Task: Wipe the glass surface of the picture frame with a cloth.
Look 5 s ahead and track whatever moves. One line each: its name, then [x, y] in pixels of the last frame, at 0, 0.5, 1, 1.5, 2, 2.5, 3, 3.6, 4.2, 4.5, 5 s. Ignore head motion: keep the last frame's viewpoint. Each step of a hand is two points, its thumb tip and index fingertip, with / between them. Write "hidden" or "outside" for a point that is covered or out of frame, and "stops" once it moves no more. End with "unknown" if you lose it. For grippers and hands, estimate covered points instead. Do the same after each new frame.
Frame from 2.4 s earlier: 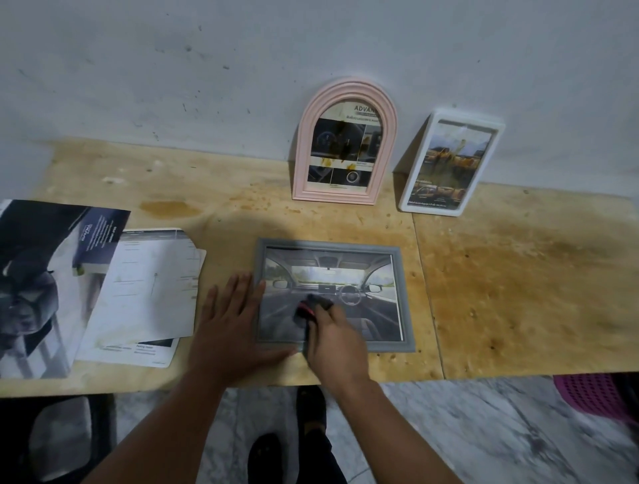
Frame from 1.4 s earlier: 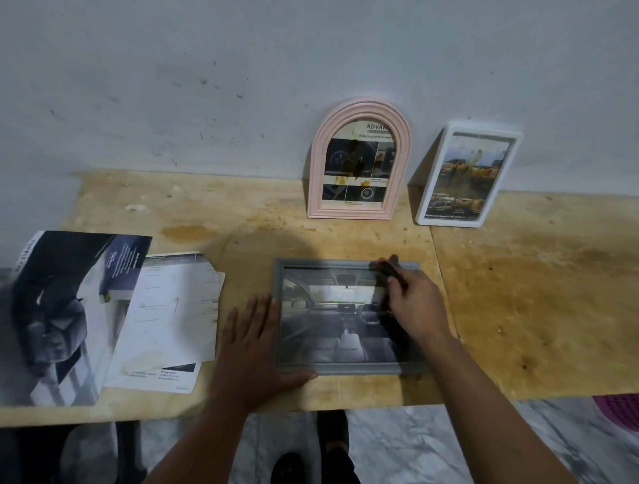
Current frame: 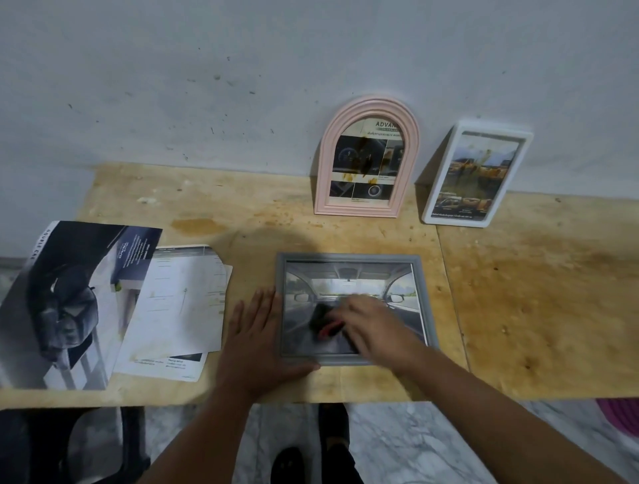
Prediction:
gray rectangular picture frame: [353, 307] [353, 307] [353, 307] [353, 307] [353, 307] [353, 307] [353, 307] [357, 306] [304, 263] [235, 191] [227, 157]
black and red cloth: [326, 320] [353, 338] [389, 315] [312, 341] [309, 297] [366, 307] [486, 313] [497, 318] stops
left hand: [317, 363]/[275, 294] [317, 364]/[275, 296] [318, 364]/[276, 297] [318, 361]/[276, 296] [318, 365]/[274, 298] [316, 367]/[273, 299] [329, 339]/[275, 300] [321, 315]/[289, 319] [233, 271]/[231, 256] [152, 209]/[156, 196] [155, 167]/[150, 154]
right hand: [347, 325]/[330, 315] [374, 342]/[354, 332] [408, 326]/[395, 314] [326, 359]/[314, 342] [319, 311]/[314, 294] [380, 304]/[366, 295] [496, 312]/[488, 303] [437, 313]/[441, 316] [378, 281]/[384, 266] [313, 214]/[320, 195] [288, 177]/[303, 163]

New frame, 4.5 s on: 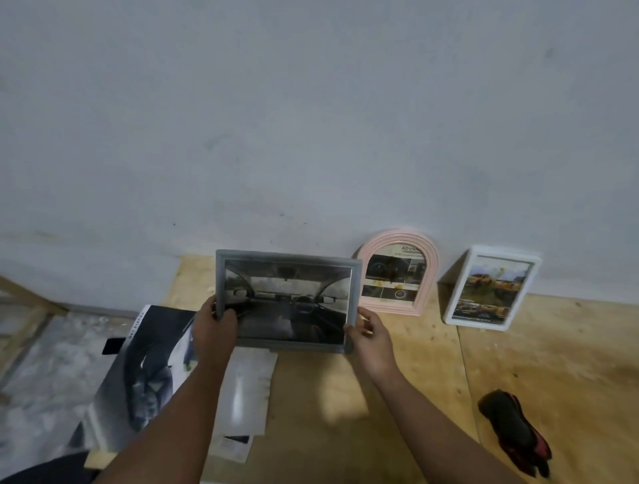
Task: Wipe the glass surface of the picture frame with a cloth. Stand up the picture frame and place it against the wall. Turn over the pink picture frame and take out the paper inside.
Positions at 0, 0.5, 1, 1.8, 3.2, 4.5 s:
gray rectangular picture frame: [288, 300] [281, 264] stops
pink arched picture frame: [395, 272] [395, 272] [395, 272] [402, 318] [400, 421] [405, 431]
brown arched back panel: hidden hidden hidden hidden [390, 416] [413, 415]
arched printed car picture: [394, 273] [394, 273] [394, 273] [403, 317] hidden [360, 416]
left hand: [228, 318]/[231, 307] [230, 276]/[227, 264] [319, 296]/[316, 278] [375, 296]/[375, 303] [384, 471]/[344, 413] [377, 475]/[350, 415]
right hand: [349, 328]/[354, 310] [328, 285]/[341, 271] [387, 316]/[385, 308] [449, 319]/[438, 310] [455, 433]/[447, 422] [483, 418]/[469, 409]

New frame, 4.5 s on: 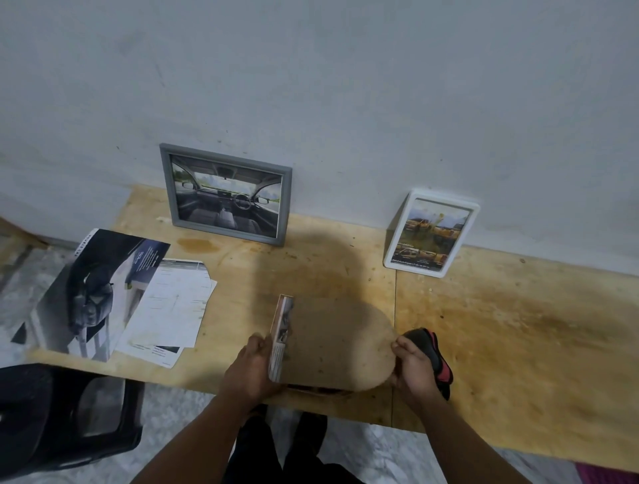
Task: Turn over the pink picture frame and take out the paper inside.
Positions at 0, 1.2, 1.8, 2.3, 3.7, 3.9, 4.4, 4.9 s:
brown arched back panel: [337, 343] [330, 263] stops
arched printed car picture: [283, 337] [320, 347] [320, 347] [323, 331] [104, 299] stops
white-backed arched paper: [174, 304] [174, 304] [174, 304] [174, 304] [174, 304] [179, 307] [251, 311] [320, 353]
left hand: [288, 386]/[274, 337] [287, 390]/[272, 334] [285, 391]/[272, 342] [291, 350]/[279, 340] [74, 341]/[74, 324] [77, 342]/[74, 325] [178, 308]/[175, 313] [287, 346]/[279, 324]
right hand: [395, 346]/[385, 339] [330, 372]/[361, 329] [334, 370]/[365, 336] [357, 345]/[369, 311] [164, 303]/[197, 260] [174, 300]/[202, 261] [252, 299]/[271, 299] [352, 366]/[368, 358]

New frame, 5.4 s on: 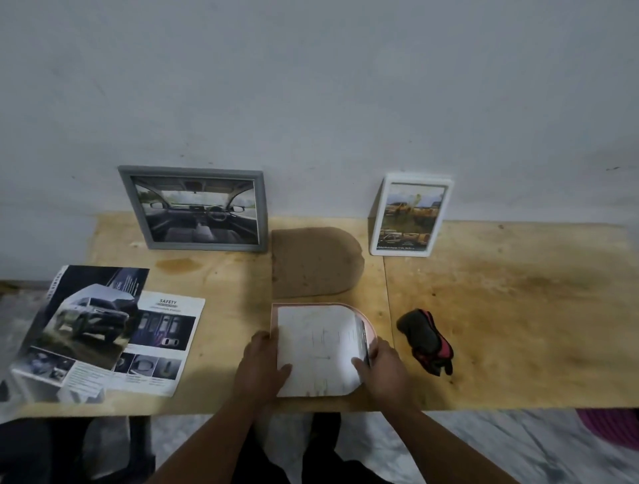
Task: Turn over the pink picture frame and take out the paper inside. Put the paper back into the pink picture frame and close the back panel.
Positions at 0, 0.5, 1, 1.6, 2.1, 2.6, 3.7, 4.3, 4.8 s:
brown arched back panel: [316, 261] [316, 261] [317, 260] [327, 261] [343, 308] [332, 349] [320, 347] stops
left hand: [293, 364]/[274, 329] [298, 375]/[277, 323] [298, 389]/[271, 327] [297, 393]/[272, 332] [296, 395]/[266, 335] [281, 392]/[270, 339] [271, 387]/[269, 338] [270, 376]/[283, 331] [273, 393]/[277, 352]
right hand: [355, 359]/[371, 357] [355, 352]/[369, 363] [343, 267]/[364, 272] [354, 275]/[373, 259] [393, 321]/[403, 287] [378, 361]/[387, 324] [348, 363]/[376, 329] [348, 362]/[364, 330] [351, 372]/[364, 336]

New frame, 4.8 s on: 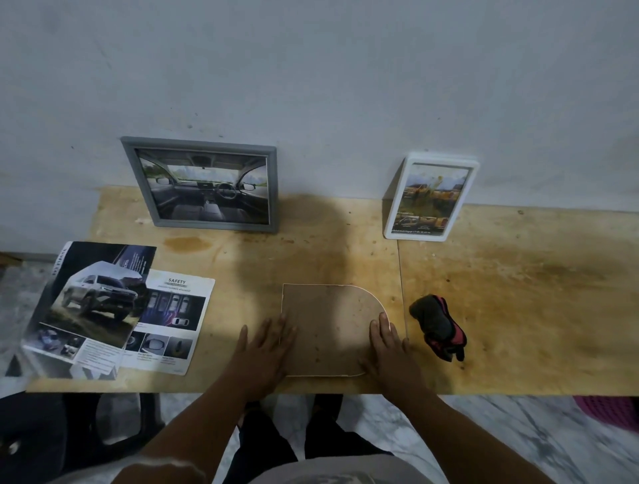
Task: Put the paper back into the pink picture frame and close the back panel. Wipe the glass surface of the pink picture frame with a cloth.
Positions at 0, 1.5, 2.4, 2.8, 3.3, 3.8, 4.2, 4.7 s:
black and red cloth: [438, 326] [438, 326] [438, 326] [417, 320] [393, 315] [347, 269] [338, 282] [333, 298]
pink arched picture frame: [332, 330] [346, 313] [335, 308] stops
brown arched back panel: [332, 330] [346, 307] hidden hidden hidden hidden hidden hidden
left hand: [284, 375]/[288, 334] [308, 342]/[312, 319] [302, 340]/[307, 344] [303, 358]/[296, 362] [305, 370]/[295, 364] [323, 350]/[294, 299] [315, 356]/[293, 305] [314, 359]/[292, 305]
right hand: [362, 356]/[375, 321] [408, 300]/[406, 314] [418, 313]/[415, 309] [426, 333]/[439, 324] [413, 322]/[401, 320] [356, 263]/[354, 279] [333, 281]/[337, 277] [319, 312]/[314, 303]

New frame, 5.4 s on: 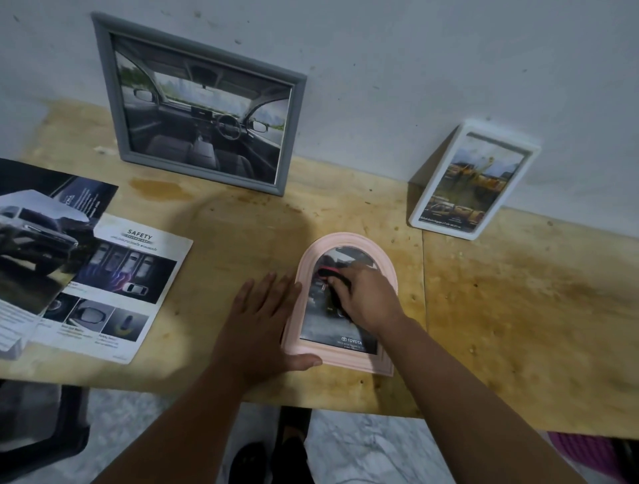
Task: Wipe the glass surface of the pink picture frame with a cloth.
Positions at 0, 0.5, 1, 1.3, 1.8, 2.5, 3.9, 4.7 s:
black and red cloth: [334, 283] [327, 304] [322, 303] [341, 278] [326, 314] [327, 299] [345, 277] [352, 272]
right hand: [333, 275]/[335, 274] [322, 306]/[321, 321] [330, 312]/[321, 304] [350, 276]/[339, 265] [335, 319]/[319, 305] [330, 319]/[336, 296] [358, 283]/[350, 262] [362, 272]/[352, 254]

